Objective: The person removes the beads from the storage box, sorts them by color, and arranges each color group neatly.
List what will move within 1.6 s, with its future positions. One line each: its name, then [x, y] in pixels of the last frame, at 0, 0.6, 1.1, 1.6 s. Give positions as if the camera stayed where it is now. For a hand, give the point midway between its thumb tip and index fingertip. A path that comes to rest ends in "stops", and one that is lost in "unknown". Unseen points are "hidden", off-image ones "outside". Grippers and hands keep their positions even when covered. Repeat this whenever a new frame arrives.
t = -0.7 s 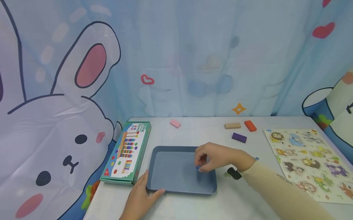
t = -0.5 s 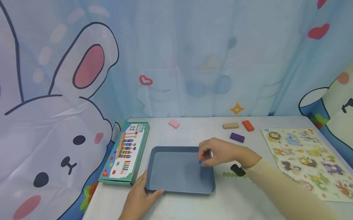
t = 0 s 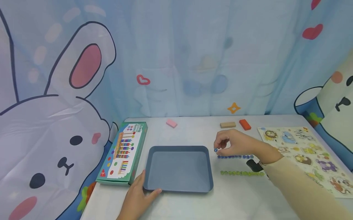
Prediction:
blue bead: [216, 150] [246, 146] [257, 154] [256, 155]
right hand: [222, 152] [251, 148] [261, 156] [260, 158]

